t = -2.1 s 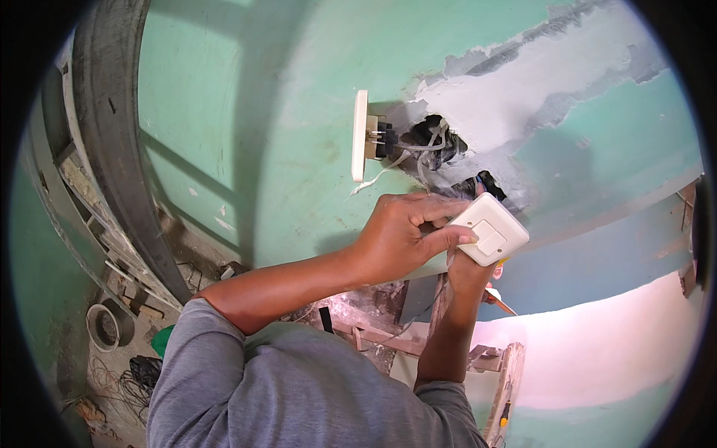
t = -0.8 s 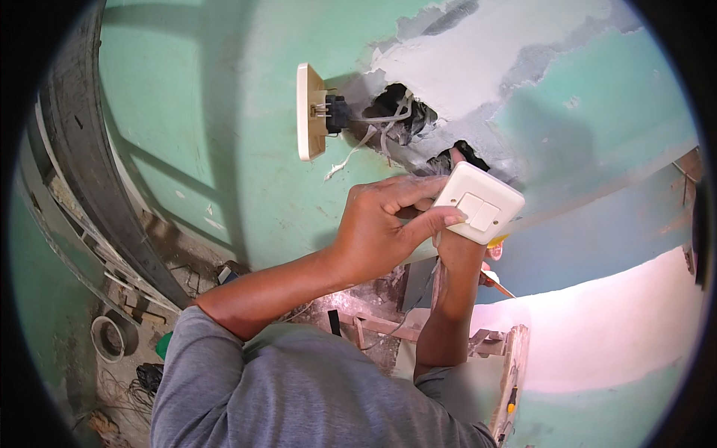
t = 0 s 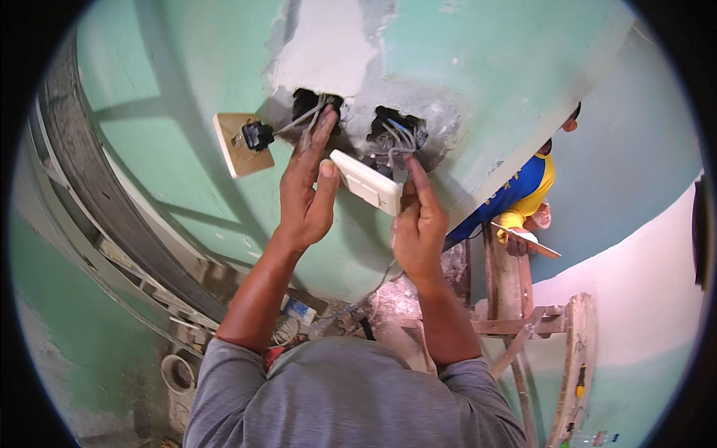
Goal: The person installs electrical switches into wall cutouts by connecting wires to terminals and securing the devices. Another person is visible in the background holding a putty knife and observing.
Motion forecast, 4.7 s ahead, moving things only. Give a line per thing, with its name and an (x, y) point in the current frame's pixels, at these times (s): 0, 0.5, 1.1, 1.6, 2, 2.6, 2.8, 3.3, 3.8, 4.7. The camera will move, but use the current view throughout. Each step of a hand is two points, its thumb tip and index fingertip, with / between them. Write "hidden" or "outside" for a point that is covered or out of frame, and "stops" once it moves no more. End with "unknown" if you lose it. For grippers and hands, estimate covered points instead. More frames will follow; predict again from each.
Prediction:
long grey wire: (385, 274) (387, 277) (389, 271) (385, 268) (384, 264) (387, 267) (389, 265) (402, 271) (446, 234) (400, 325)
left hand: (333, 157)/(332, 111) (328, 163)/(321, 130) (314, 161)/(313, 169) (340, 156)/(322, 114) (348, 178)/(330, 113) (342, 170)/(330, 117) (317, 223)/(304, 171) (273, 263)/(271, 233) (329, 281)/(338, 262) (399, 304)/(408, 302)
right hand: (410, 196)/(407, 158) (391, 176)/(385, 148) (379, 167)/(389, 131) (377, 177)/(387, 134) (379, 178)/(386, 130) (381, 177)/(390, 130) (385, 183)/(392, 129) (419, 185)/(425, 149) (442, 262)/(438, 248) (405, 332)/(399, 325)

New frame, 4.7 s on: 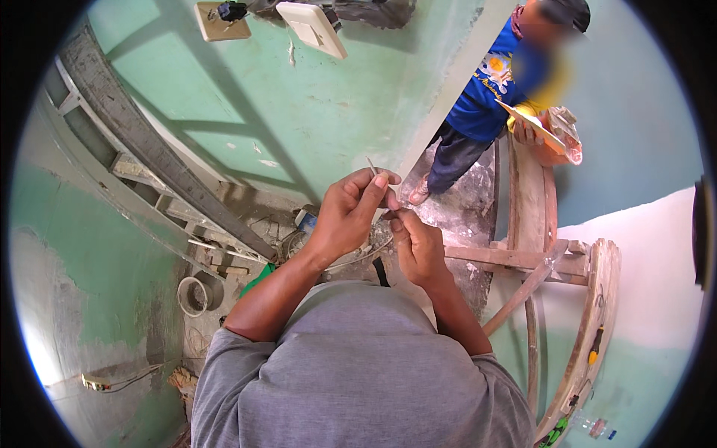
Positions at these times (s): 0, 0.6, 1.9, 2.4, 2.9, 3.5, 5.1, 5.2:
white double light switch: (313, 29) (313, 29) (313, 29) (313, 29) (342, 34) (312, 21) stops
long grey wire: (389, 211) (299, 178) (262, 125) (241, 88) (241, 64) (249, 67) (235, 135) (235, 134)
left hand: (384, 179)/(399, 183) (288, 188)/(300, 167) (262, 104)/(281, 102) (243, 88)/(253, 68) (239, 72)/(246, 45) (248, 75)/(250, 55) (266, 32)/(272, 20) (265, 33)/(271, 20)
right hand: (395, 223)/(390, 215) (301, 195)/(301, 192) (266, 45)/(271, 53) (260, 44)/(265, 51) (407, 73)/(408, 64) (375, 28)/outside (380, 28)/outside (380, 28)/outside

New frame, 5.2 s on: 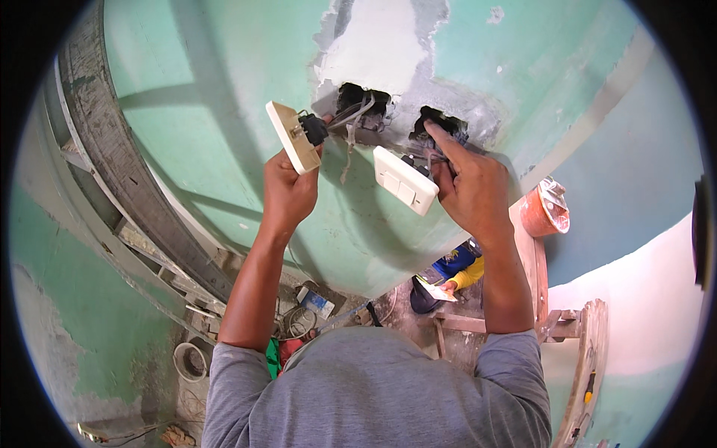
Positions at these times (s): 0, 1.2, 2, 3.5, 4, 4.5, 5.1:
white double light switch: (406, 180) (417, 183) (404, 182) (441, 173) (447, 181) (458, 188) (447, 190)
cream power socket: (294, 137) (309, 141) (300, 138) (314, 142) (310, 147) (324, 151) (319, 149)
long grey wire: (289, 255) (292, 244) (296, 234) (289, 261) (293, 258) hidden hidden
left hand: (319, 144)/(323, 127) (333, 143)/(346, 134) (324, 135)/(335, 113) (333, 150)/(349, 130) (342, 159)/(351, 140) (355, 175)/(356, 151) (344, 179)/(357, 138)
right hand: (438, 162)/(429, 124) (443, 164)/(431, 129) (434, 165)/(427, 130) (464, 144)/(452, 117) (470, 149)/(457, 121) (487, 157)/(465, 126) (472, 157)/(457, 126)

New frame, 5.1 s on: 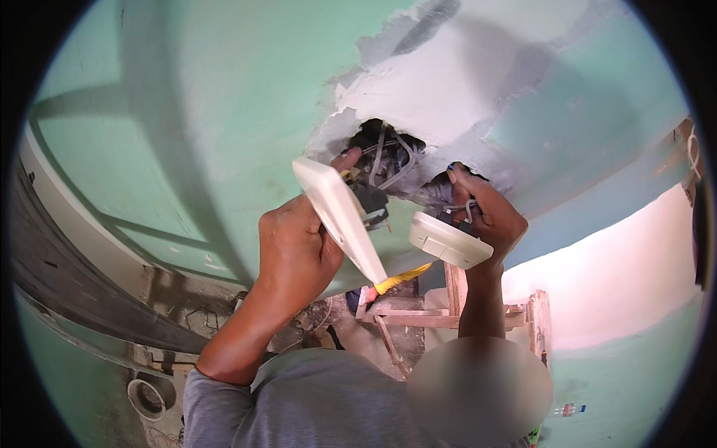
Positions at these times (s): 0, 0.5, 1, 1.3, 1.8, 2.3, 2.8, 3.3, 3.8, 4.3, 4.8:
white double light switch: (449, 240) (435, 238) (422, 233) (414, 234) (397, 231) (397, 233) (398, 233) (387, 211) (426, 247) stops
cream power socket: (342, 220) (344, 222) (335, 216) (306, 201) (283, 184) (308, 189) (301, 180) (282, 168) (307, 171) (295, 168) (293, 188)
long grey wire: hidden hidden (332, 296) (326, 291) (308, 289) (329, 286) (322, 286) (301, 285) (300, 298) (285, 306) (312, 263)
left hand: (329, 225)/(349, 175) (348, 204)/(357, 145) (342, 170)/(352, 134) (326, 170)/(338, 133) (317, 160)/(325, 126) (332, 156)/(339, 125) (329, 152)/(338, 127) (311, 155)/(318, 129) (337, 153)/(328, 143) (312, 159)/(306, 161) (309, 232)/(312, 237)
right hand: (464, 197)/(458, 167) (451, 199)/(453, 168) (445, 201)/(450, 170) (442, 198)/(446, 169) (432, 183)/(439, 167) (430, 187)/(439, 166) (434, 184)/(441, 166) (430, 176)/(432, 166) (389, 284)/(392, 260) (316, 204)/(363, 142) (322, 229)/(306, 214)

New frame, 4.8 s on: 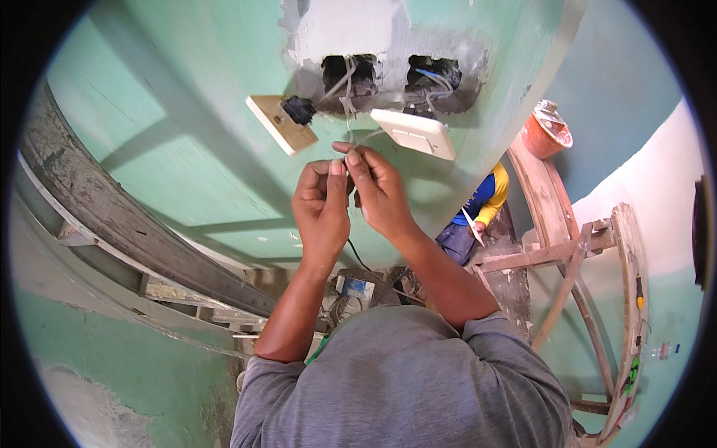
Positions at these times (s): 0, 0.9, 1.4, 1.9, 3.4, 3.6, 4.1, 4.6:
long grey wire: (350, 190) (380, 236) (416, 242) (440, 223) (491, 140) (491, 137) (486, 168) (490, 141)
left hand: (336, 163)/(343, 169) (366, 222)/(360, 208) (417, 232)/(416, 225) (446, 227)/(439, 215) (455, 119)/(434, 97) (456, 124)/(437, 99) (450, 136)/(438, 106) (465, 118)/(454, 106)
right hand: (349, 159)/(336, 154) (372, 223)/(372, 223) (417, 254)/(407, 245) (452, 243)/(437, 232) (489, 138)/(470, 89) (486, 129)/(466, 85) (467, 117)/(443, 87) (454, 98)/(422, 73)

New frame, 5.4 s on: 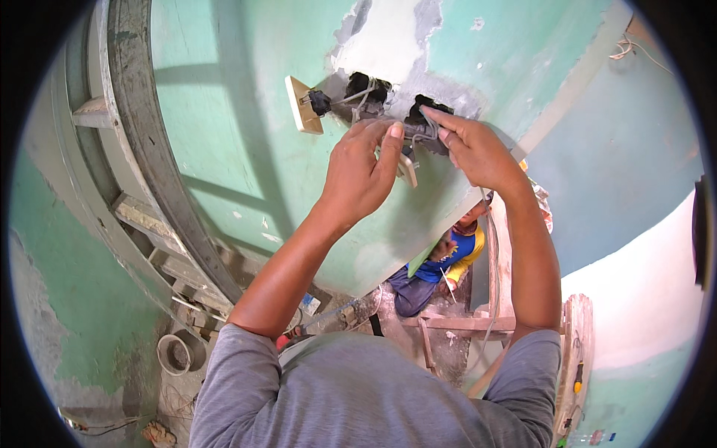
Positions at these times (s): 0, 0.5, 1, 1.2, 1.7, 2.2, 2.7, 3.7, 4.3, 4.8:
white double light switch: (408, 170) (401, 166) (420, 160) (419, 163) (425, 171) (416, 160) (427, 168) (394, 158) stops
long grey wire: (494, 230) (502, 208) (497, 227) (498, 225) (486, 225) (500, 226) (481, 234) (474, 224) (467, 223) (465, 229)
left hand: (401, 130)/(396, 125) (404, 134)/(397, 122) (426, 142)/(431, 144) (421, 139)/(427, 142) (414, 136)/(432, 136) (405, 138)/(423, 138) (422, 152)/(434, 151) (385, 172)/(384, 123) (382, 167)/(391, 130) (387, 165)/(392, 118)
right hand: (442, 130)/(424, 106) (451, 133)/(431, 115) (463, 140)/(439, 111) (466, 146)/(438, 114) (471, 148)/(436, 112) (468, 142)/(438, 110) (464, 146)/(440, 118) (466, 155)/(433, 117) (473, 163)/(444, 122) (468, 158)/(441, 118)

